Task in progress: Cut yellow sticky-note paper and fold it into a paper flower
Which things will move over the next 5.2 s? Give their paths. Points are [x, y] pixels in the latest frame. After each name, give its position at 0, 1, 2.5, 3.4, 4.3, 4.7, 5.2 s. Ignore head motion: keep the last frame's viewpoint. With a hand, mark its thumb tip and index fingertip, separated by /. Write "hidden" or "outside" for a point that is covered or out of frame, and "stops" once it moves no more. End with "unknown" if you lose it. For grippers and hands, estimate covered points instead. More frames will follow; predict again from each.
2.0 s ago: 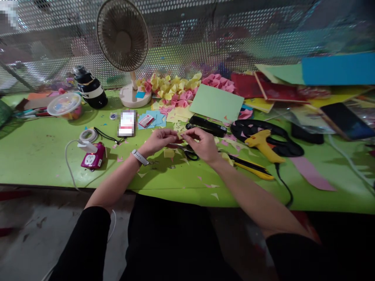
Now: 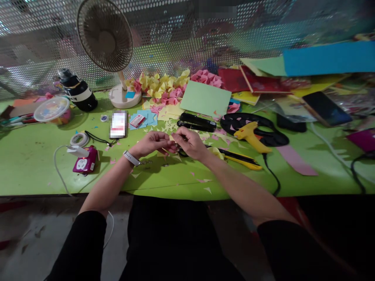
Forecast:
black-handled scissors: [182, 152] [182, 152] [182, 152] [179, 146] [176, 131] [179, 129] [180, 130]
folded yellow sticky note: [172, 140] [171, 139] [170, 140] [165, 134] [163, 130] [166, 129] [167, 128]
left hand: [175, 144]/[172, 146] [172, 143]/[169, 141] [172, 142]/[168, 142] [165, 132]/[163, 133] [161, 127]/[159, 128] [162, 127]/[159, 127] [163, 125]/[159, 127]
right hand: [172, 136]/[178, 141] [171, 135]/[179, 144] [170, 137]/[174, 144] [189, 152]/[185, 144] [176, 143]/[179, 136] stops

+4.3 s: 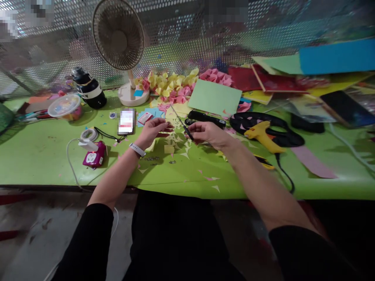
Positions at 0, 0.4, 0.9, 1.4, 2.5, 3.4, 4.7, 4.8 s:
right hand: [184, 139]/[187, 132] [186, 141]/[186, 135] [185, 140]/[190, 135] [182, 142]/[188, 138] [181, 142]/[188, 139] [181, 141]/[189, 140] stops

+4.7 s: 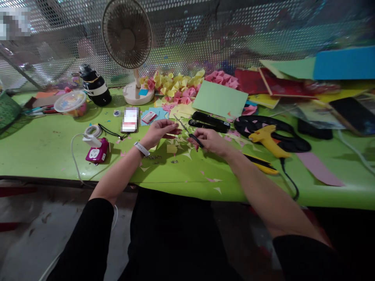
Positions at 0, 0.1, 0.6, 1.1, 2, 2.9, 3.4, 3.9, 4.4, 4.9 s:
folded yellow sticky note: [172, 149] [172, 149] [172, 149] [172, 149] [172, 149] [172, 149] [172, 149] [179, 138] [186, 129] [182, 127]
left hand: [178, 125]/[176, 127] [178, 124]/[176, 126] [176, 124]/[175, 125] [176, 124]/[174, 125] [170, 120]/[171, 121] [170, 121]/[171, 121] [169, 118]/[172, 121] [171, 125]/[172, 125] [186, 131]/[183, 132] [178, 128]/[177, 127]
right hand: [184, 141]/[194, 142] [184, 140]/[194, 142] [185, 142]/[194, 142] [186, 142]/[195, 143] [187, 140]/[195, 140] [191, 140]/[194, 138] [185, 139]/[186, 136] [182, 139]/[185, 142] [188, 131]/[188, 134] [193, 143]/[196, 139]

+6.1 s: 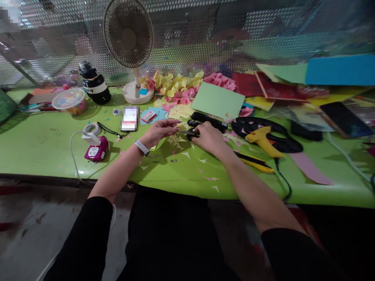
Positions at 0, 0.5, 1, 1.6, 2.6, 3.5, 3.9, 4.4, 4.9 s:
black-handled scissors: [189, 133] [193, 121] [200, 117] [203, 115] [187, 130] stops
folded yellow sticky note: [182, 123] [180, 123] [181, 123] [178, 123] [174, 116] stops
left hand: [177, 129]/[178, 123] [179, 132]/[176, 124] [179, 126]/[176, 123] [179, 124]/[173, 125] [176, 119]/[172, 121] stops
right hand: [192, 139]/[194, 132] [195, 130]/[198, 127] [188, 130]/[194, 125] [191, 128]/[198, 124] [182, 141]/[188, 138] [183, 140]/[190, 139] stops

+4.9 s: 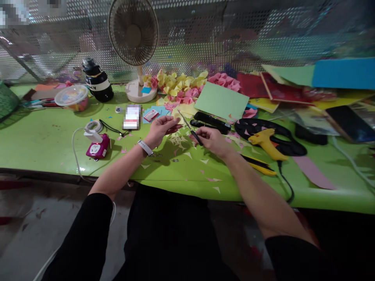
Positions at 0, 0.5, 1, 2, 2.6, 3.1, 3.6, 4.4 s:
black-handled scissors: [190, 129] [191, 129] [192, 130] [191, 129] [190, 141] stops
folded yellow sticky note: [178, 116] [179, 121] [179, 121] [170, 115] [161, 110] [160, 113] [175, 129] [176, 129]
left hand: [179, 119]/[175, 121] [178, 120]/[177, 121] [178, 119]/[177, 121] [165, 113]/[167, 113] [160, 110]/[156, 102] [162, 114]/[159, 105] [173, 133]/[180, 122] [174, 131]/[177, 115]
right hand: [187, 138]/[193, 140] [188, 137]/[193, 140] [187, 137]/[195, 140] [187, 135]/[196, 136] [192, 139]/[196, 136] [172, 131]/[173, 132] [177, 127]/[177, 129] [173, 126]/[181, 126]

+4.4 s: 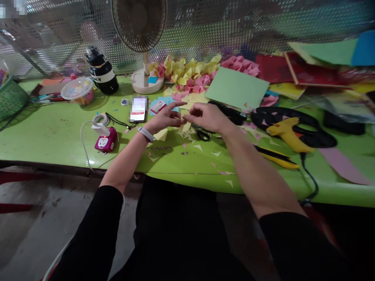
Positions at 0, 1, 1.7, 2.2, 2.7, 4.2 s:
black stapler: [231, 114] [231, 114] [231, 114] [231, 114] [231, 114] [220, 110]
folded yellow sticky note: [185, 119] [185, 118] [185, 120] [186, 120] [186, 111] [183, 117]
left hand: [184, 123]/[187, 104] [186, 119]/[182, 114] [186, 123]/[181, 121] [187, 119]/[180, 122] [186, 106]/[181, 112] [179, 118]/[176, 116]
right hand: [182, 116]/[191, 117] [183, 116]/[191, 117] [182, 118]/[191, 119] [181, 116]/[191, 117] [179, 109]/[191, 110] [220, 114]/[224, 109]

